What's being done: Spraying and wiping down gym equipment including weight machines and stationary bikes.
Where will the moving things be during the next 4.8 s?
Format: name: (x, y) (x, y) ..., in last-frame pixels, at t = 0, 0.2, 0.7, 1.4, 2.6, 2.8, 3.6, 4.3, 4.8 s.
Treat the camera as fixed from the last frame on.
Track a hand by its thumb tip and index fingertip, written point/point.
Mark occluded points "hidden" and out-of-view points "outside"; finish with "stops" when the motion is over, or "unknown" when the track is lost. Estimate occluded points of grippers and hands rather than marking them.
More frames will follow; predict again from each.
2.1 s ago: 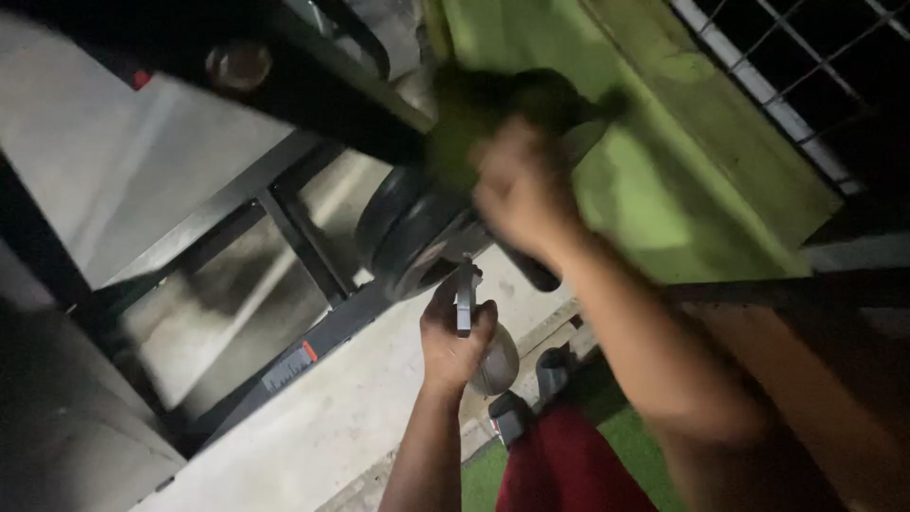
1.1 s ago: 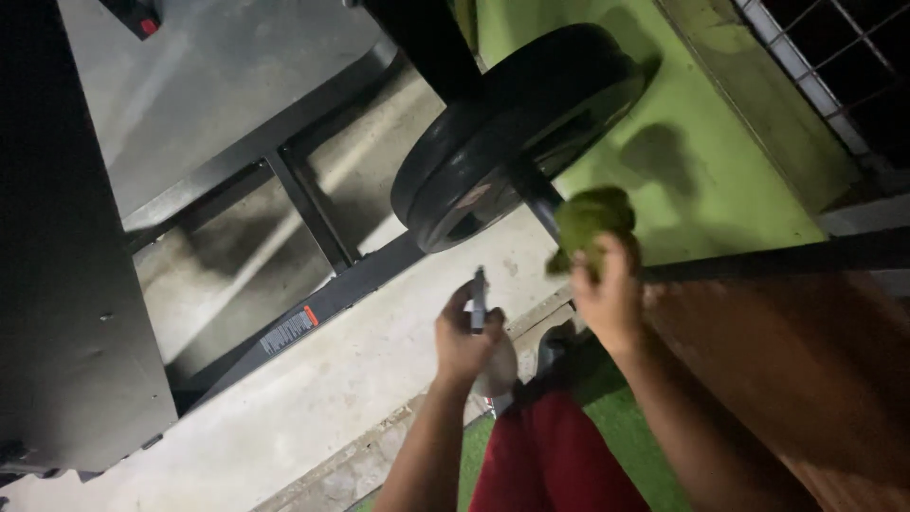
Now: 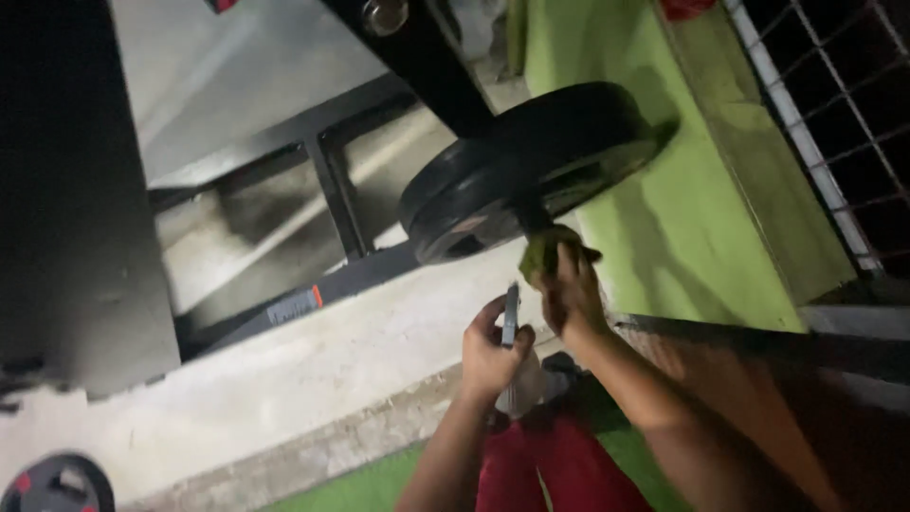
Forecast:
clear spray bottle with grey trigger: (519, 373) (539, 362) (548, 374) (489, 317) (441, 242) (456, 253) (452, 220) (418, 175) (341, 151)
olive green cleaning cloth: (552, 252) (556, 248) (553, 259) (507, 106) (483, 34) (504, 70) outside hidden hidden
left hand: (525, 330)/(509, 297) (542, 316)/(525, 286) (544, 331)/(523, 304) (486, 265)/(461, 217) (442, 164)/(402, 115) (460, 174)/(428, 129) (458, 138)/(416, 95) (410, 49)/outside outside
right hand: (536, 267)/(545, 259) (544, 264)/(552, 239) (561, 243)/(542, 242) (501, 164)/(488, 103) (453, 77)/(463, 21) (507, 122)/(494, 84) outside outside outside

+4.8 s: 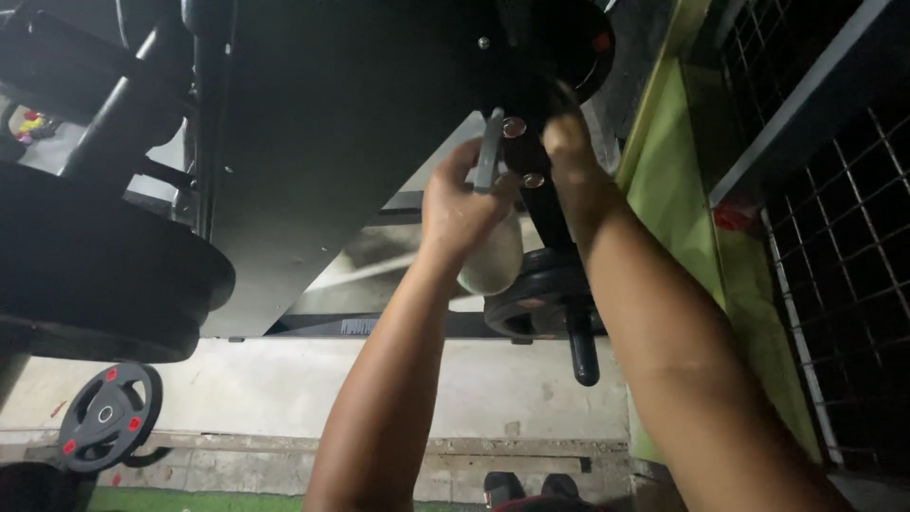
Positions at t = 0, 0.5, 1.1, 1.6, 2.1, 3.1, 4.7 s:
clear spray bottle with grey trigger: (491, 235) (456, 136) (417, 52) (384, 58) (397, 128) (331, 171) (338, 312)
olive green cleaning cloth: hidden hidden hidden outside (484, 17) outside hidden
left hand: (511, 179)/(497, 148) (474, 39)/(460, 12) outside outside (370, 4)/outside (304, 79)/(293, 55) (328, 262)/(311, 232)
right hand: (542, 90)/(525, 87) outside outside outside (457, 69)/(427, 27) (373, 64)/(350, 32) unknown

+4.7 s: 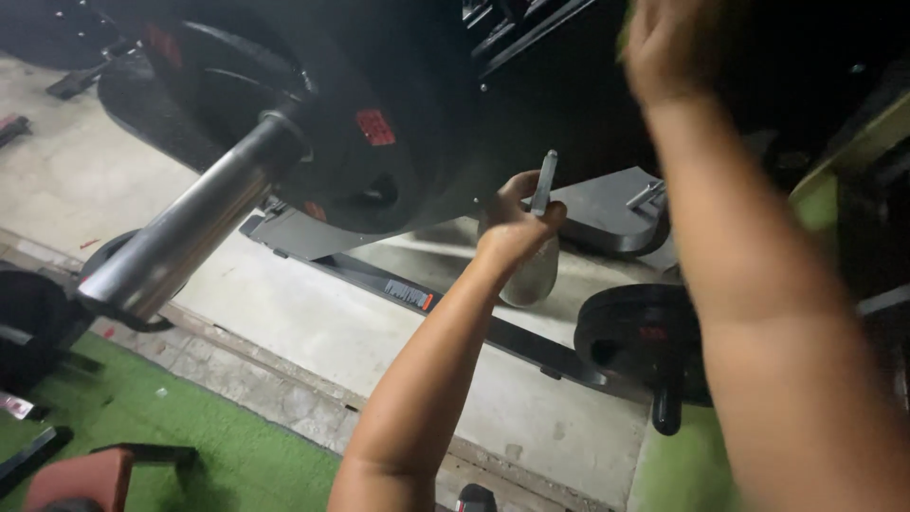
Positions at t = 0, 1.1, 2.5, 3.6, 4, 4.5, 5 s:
clear spray bottle with grey trigger: (533, 256) (438, 478) (53, 459) (164, 211) (163, 197) (158, 197) (171, 185)
olive green cleaning cloth: hidden (444, 380) (90, 375) (237, 151) (292, 121) (264, 149) (285, 125)
left hand: (560, 206)/(543, 174) (444, 425)/(424, 392) (53, 413)/(42, 386) (177, 185)/(195, 168) (180, 176)/(198, 166) (177, 179)/(193, 173) (189, 164)/(207, 156)

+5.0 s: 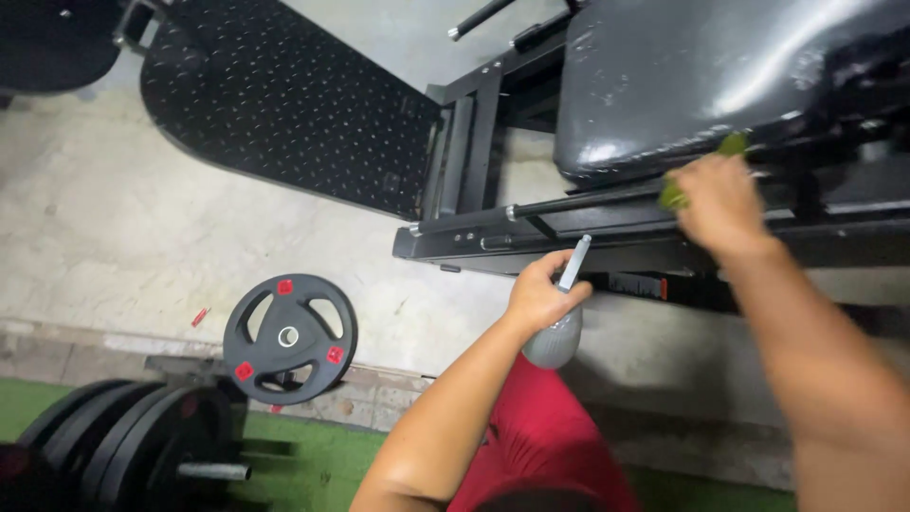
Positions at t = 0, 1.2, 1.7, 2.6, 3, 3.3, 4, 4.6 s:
clear spray bottle with grey trigger: (557, 326) (310, 237) (124, 162) outside outside outside outside outside
olive green cleaning cloth: (697, 174) (287, 174) (148, 86) outside outside outside outside outside
left hand: (587, 289)/(579, 257) (312, 197)/(280, 175) (128, 107)/(117, 91) outside outside outside outside outside
right hand: (680, 205)/(670, 175) (301, 165)/(282, 143) (140, 83)/(127, 64) outside outside outside outside outside

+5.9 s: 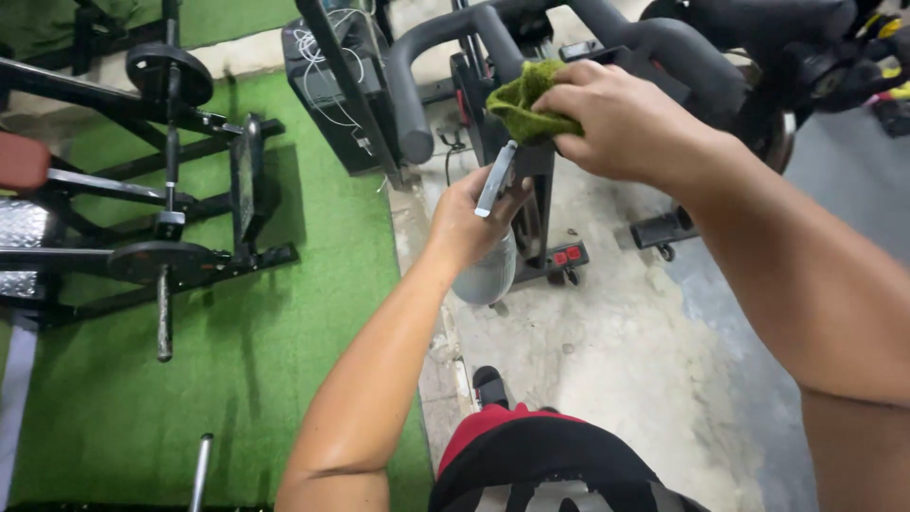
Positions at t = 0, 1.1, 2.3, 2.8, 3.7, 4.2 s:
clear spray bottle with grey trigger: (486, 256) (595, 140) (597, 112) (649, 149) (851, 103) (819, 60)
olive green cleaning cloth: (535, 104) (711, 56) (710, 50) (729, 35) (772, 10) outside
left hand: (528, 187)/(518, 178) (729, 53)/(673, 64) (667, 24)/(622, 46) (692, 55)/(645, 75) (907, 2)/(849, 21) outside
right hand: (564, 133)/(542, 100) (654, 43)/(651, 20) (737, 35)/(677, 56) (752, 35)/(688, 49) outside outside

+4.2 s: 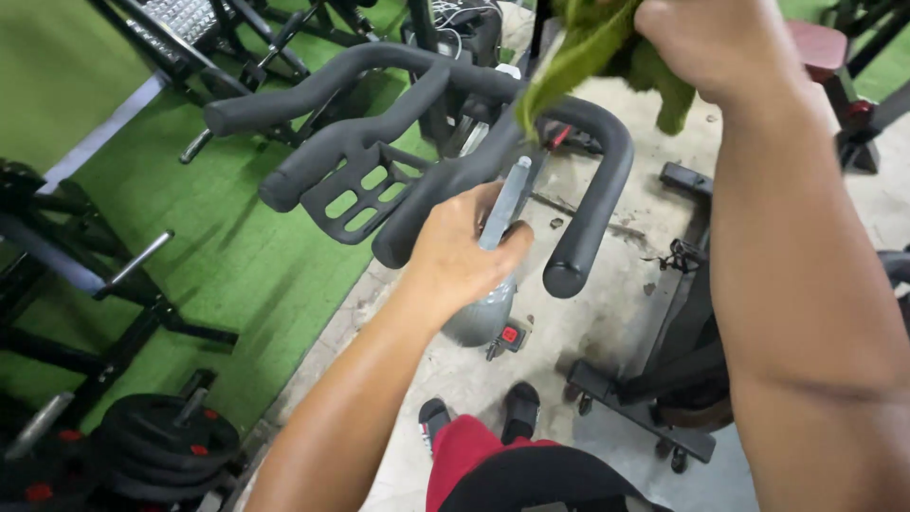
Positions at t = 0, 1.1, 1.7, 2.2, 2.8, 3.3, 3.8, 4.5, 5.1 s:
clear spray bottle with grey trigger: (483, 292) (552, 214) (563, 203) (556, 215) (545, 228) (543, 234) (549, 224) (553, 221) (539, 239)
olive green cleaning cloth: (604, 50) (625, 90) (599, 104) (548, 88) (544, 101) (555, 97) (547, 96) (642, 171) (594, 134)
left hand: (524, 229)/(519, 197) (577, 164)/(571, 152) (583, 149)/(571, 145) (572, 165)/(558, 154) (563, 179)/(550, 166) (561, 182)/(546, 169) (566, 177)/(551, 161) (581, 171)/(571, 156) (559, 187)/(542, 167)
right hand: (646, 24)/outside (640, 100)/(619, 80) (585, 88)/(576, 88) (548, 101)/(537, 80) (565, 127)/(543, 117) (560, 132)/(550, 127) (556, 130)/(541, 95) (631, 162)/(622, 150) (584, 174)/(584, 169)

